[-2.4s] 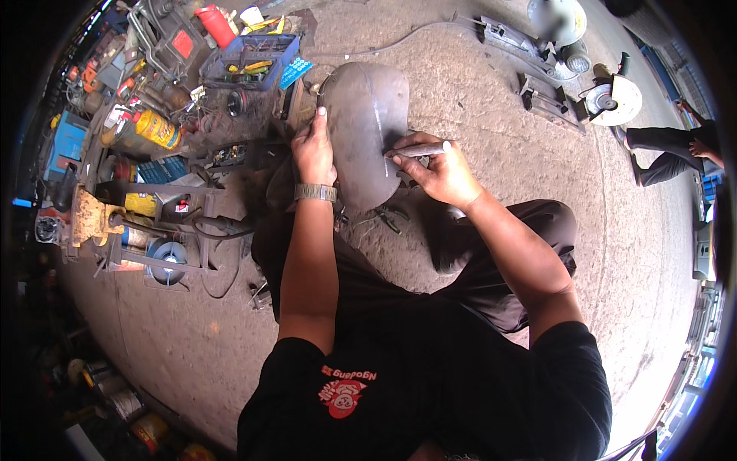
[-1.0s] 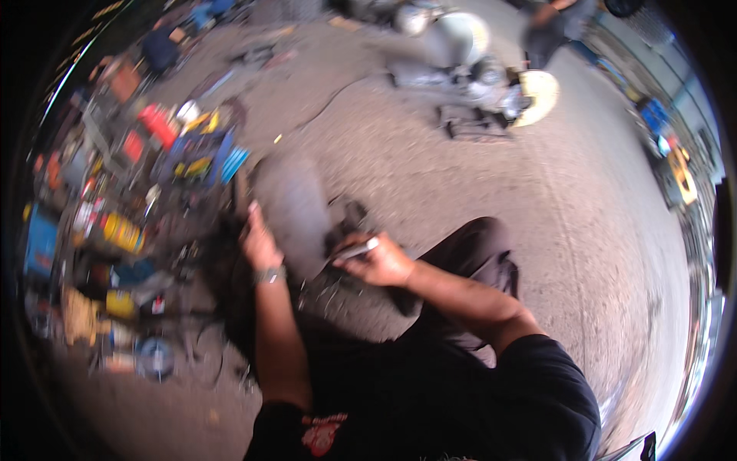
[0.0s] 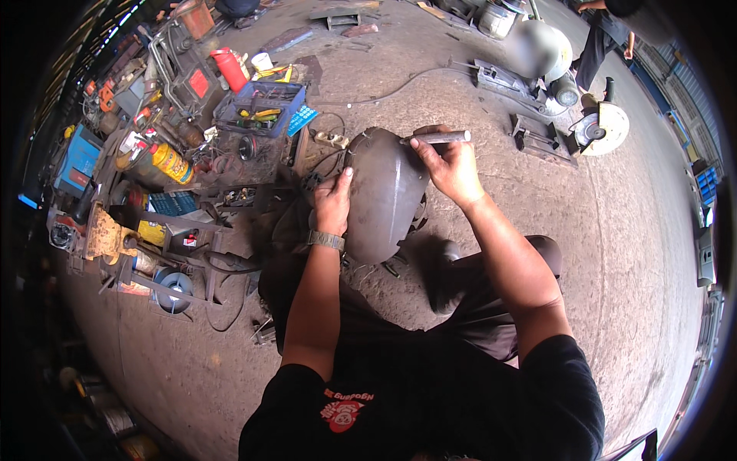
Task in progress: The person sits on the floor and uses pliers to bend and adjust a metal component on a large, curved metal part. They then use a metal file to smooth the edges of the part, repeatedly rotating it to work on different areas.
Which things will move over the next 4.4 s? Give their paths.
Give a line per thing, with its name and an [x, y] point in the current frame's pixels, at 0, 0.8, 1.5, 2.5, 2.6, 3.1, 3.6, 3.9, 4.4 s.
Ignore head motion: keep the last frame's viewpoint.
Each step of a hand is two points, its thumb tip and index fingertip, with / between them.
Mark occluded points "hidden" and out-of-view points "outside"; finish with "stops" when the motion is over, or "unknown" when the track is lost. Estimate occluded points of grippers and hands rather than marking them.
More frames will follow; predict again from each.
gray welding helmet: [385, 194] [390, 198] [401, 197] [403, 210] [404, 209] [428, 203] [417, 189] [387, 162] [395, 162]
gray marker pen: [440, 137] [449, 132] [459, 188] [463, 173] [460, 165] [434, 145] [480, 126] [470, 199] [432, 190]
left hand: [347, 170]/[350, 188] [359, 173]/[355, 196] [353, 179]/[366, 180] [332, 172]/[340, 172] [337, 173]/[341, 174] [391, 232]/[392, 220] [388, 217]/[389, 207] [364, 185]/[367, 177] [329, 175]/[355, 164]
right hand: [414, 145]/[417, 139] [427, 140]/[431, 140] [439, 174]/[430, 171] [442, 168]/[435, 164] [439, 164]/[432, 162] [411, 163]/[409, 161] [453, 124]/[456, 108] [453, 191]/[462, 185] [438, 173]/[420, 177]

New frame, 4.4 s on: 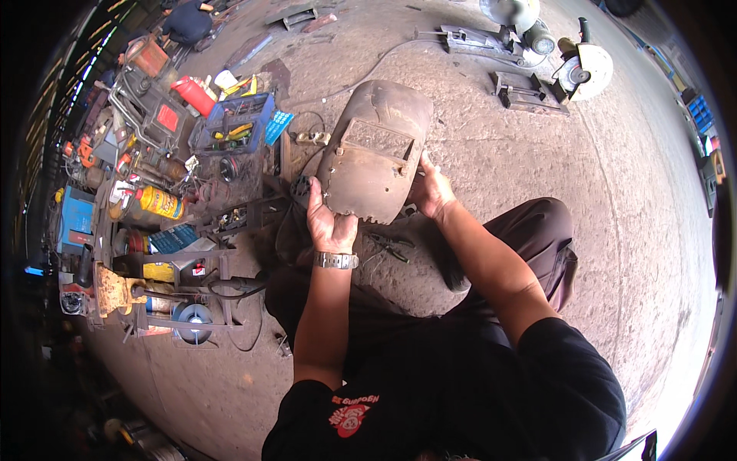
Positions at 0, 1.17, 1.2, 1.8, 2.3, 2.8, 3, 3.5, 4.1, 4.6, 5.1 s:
gray welding helmet: [375, 150] [387, 194] [387, 195] [370, 152] [366, 151] [365, 149] [365, 148] [362, 152] [363, 155] [365, 159] [363, 164]
gray marker pen: [421, 169] [472, 154] [465, 154] [393, 218] [396, 215] [397, 209] [384, 218] [414, 187] [441, 155] [455, 132] [452, 143]
left hand: [309, 179]/[334, 162] [317, 175]/[339, 171] [320, 176]/[342, 170] [322, 181]/[343, 165] [312, 182]/[333, 164] [307, 184]/[326, 164] [308, 185]/[325, 165] [298, 189]/[317, 164] stops
right hand: [423, 151]/[406, 158] [452, 148]/[453, 130] [446, 152]/[446, 131] [378, 219]/[385, 210] [380, 219]/[388, 210] [380, 213]/[386, 203] [371, 218]/[377, 209] [396, 193]/[401, 182] [424, 155]/[431, 151] [442, 129]/[447, 125] [440, 142]/[447, 137]

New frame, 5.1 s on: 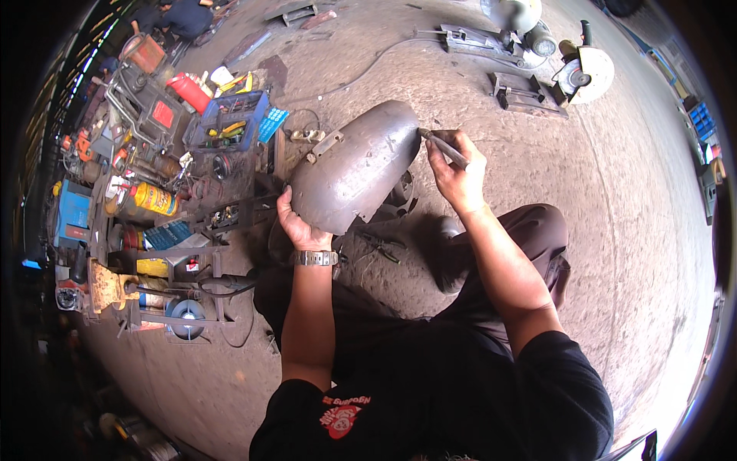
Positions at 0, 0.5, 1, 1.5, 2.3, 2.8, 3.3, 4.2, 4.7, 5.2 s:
gray welding helmet: [354, 165] [366, 193] [355, 200] [363, 175] [371, 148] [377, 188] [369, 176] [351, 192] stops
gray marker pen: [443, 146] [484, 128] [424, 190] [444, 172] [470, 145] [463, 137] [464, 101] [449, 155] stops
left hand: [284, 190]/[304, 168] [296, 170]/[316, 165] [328, 142]/[338, 145] [329, 189]/[324, 168] [333, 215]/[326, 188] [306, 193]/[323, 181] [293, 214]/[317, 190] [284, 211]/[301, 194] stops
right hand: [431, 145]/[438, 139] [462, 121]/[460, 117] [408, 189]/[404, 197] [425, 170]/[422, 168] [455, 142]/[455, 127] [452, 135]/[440, 127] [452, 100]/[435, 94] [426, 156]/[427, 148] stops

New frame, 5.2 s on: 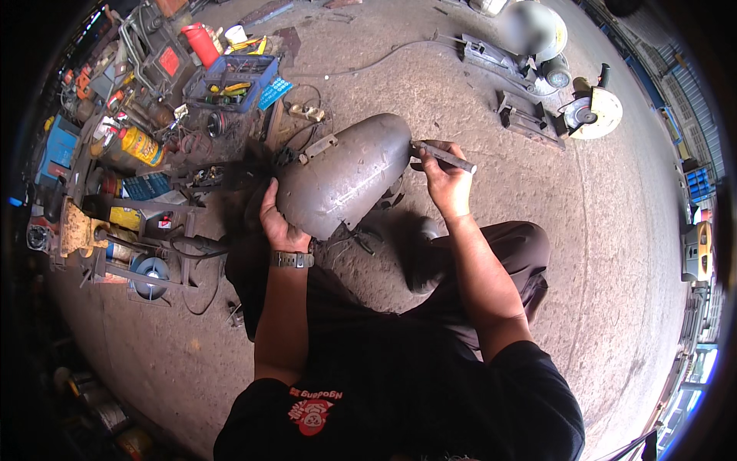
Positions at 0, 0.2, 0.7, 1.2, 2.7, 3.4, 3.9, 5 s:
gray marker pen: [444, 156] [442, 158] [432, 162] [413, 174] [352, 222] [345, 229] [363, 216] [402, 181]
right hand: [423, 152]/[425, 147] [420, 154]/[422, 149] [411, 164]/[414, 155] [394, 177]/[395, 165] [335, 228]/[331, 216] [330, 234]/[323, 220] [345, 222]/[341, 210] [385, 184]/[385, 173]

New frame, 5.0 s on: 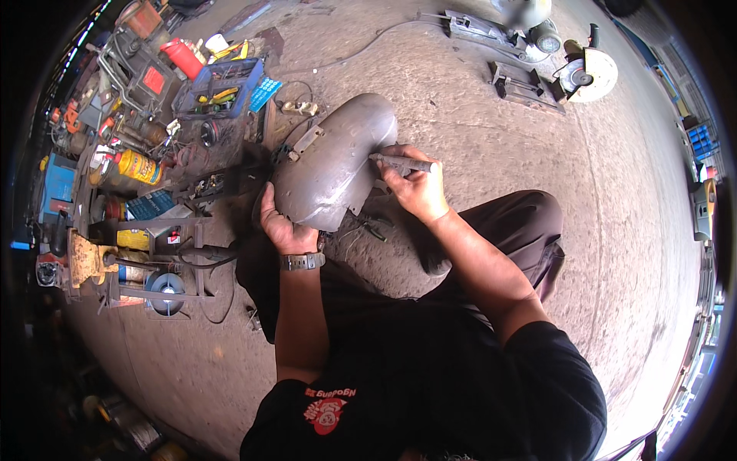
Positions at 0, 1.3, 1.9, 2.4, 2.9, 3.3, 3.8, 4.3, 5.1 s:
gray welding helmet: [335, 161] [343, 171] [359, 150] [372, 139] [360, 128] [309, 140] [310, 153] [310, 154] [319, 157]
gray marker pen: [402, 163] [469, 111] [464, 138] [481, 142] [472, 145] [409, 163] [410, 170] [407, 174] [408, 181]
left hand: [265, 186]/[285, 164] [276, 176]/[295, 160] [330, 203]/[328, 174] [339, 207]/[332, 170] [311, 170]/[306, 155] [257, 96]/[257, 102] [251, 100]/[261, 94] [254, 93]/[262, 91] [239, 85]/[261, 111]
right hand: [385, 167]/[383, 157] [449, 103]/[451, 96] [443, 118]/[429, 123] [460, 114]/[445, 111] [454, 116]/[433, 113] [385, 159]/[376, 159] [385, 162]/[368, 171] [380, 167]/[363, 175] [380, 173]/[371, 176]

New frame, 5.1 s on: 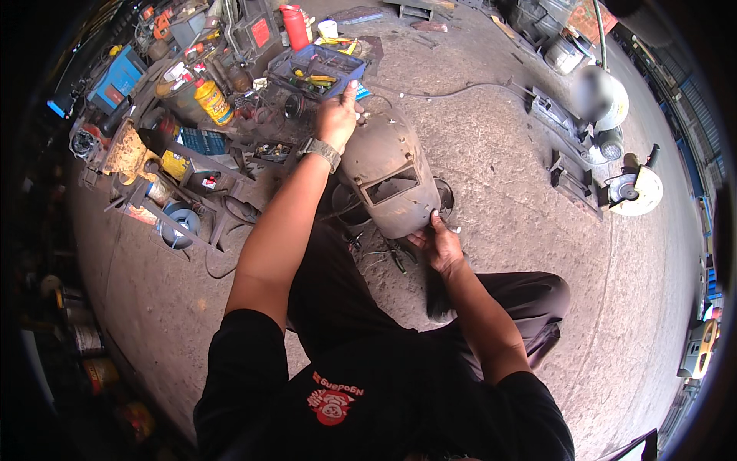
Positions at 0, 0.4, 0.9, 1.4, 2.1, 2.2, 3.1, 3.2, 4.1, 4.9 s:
gray welding helmet: [389, 175] [392, 176] [391, 179] [392, 180] [394, 174] [395, 174] [395, 162] [395, 160] [377, 182] [386, 201]
gray marker pen: [451, 228] [448, 227] [457, 221] [464, 218] [468, 222] [469, 221] [491, 216] [496, 209] [379, 160] [386, 153]
left hand: [353, 80]/[359, 112] [336, 100]/[348, 131] [316, 109]/[338, 141] [307, 111]/[331, 141] [291, 115]/[311, 136] [292, 115]/[312, 136] [297, 115]/[323, 136] [302, 113]/[327, 139] [328, 123]/[347, 145] [351, 123]/[357, 155]
right hand: [432, 212]/[421, 211] [433, 215]/[426, 213] [439, 211]/[435, 212] [447, 209]/[442, 209] [443, 212]/[443, 206] [444, 211]/[444, 206] [482, 198]/[477, 196] [484, 195]/[482, 194] [374, 167]/[375, 157] [387, 161]/[383, 150]

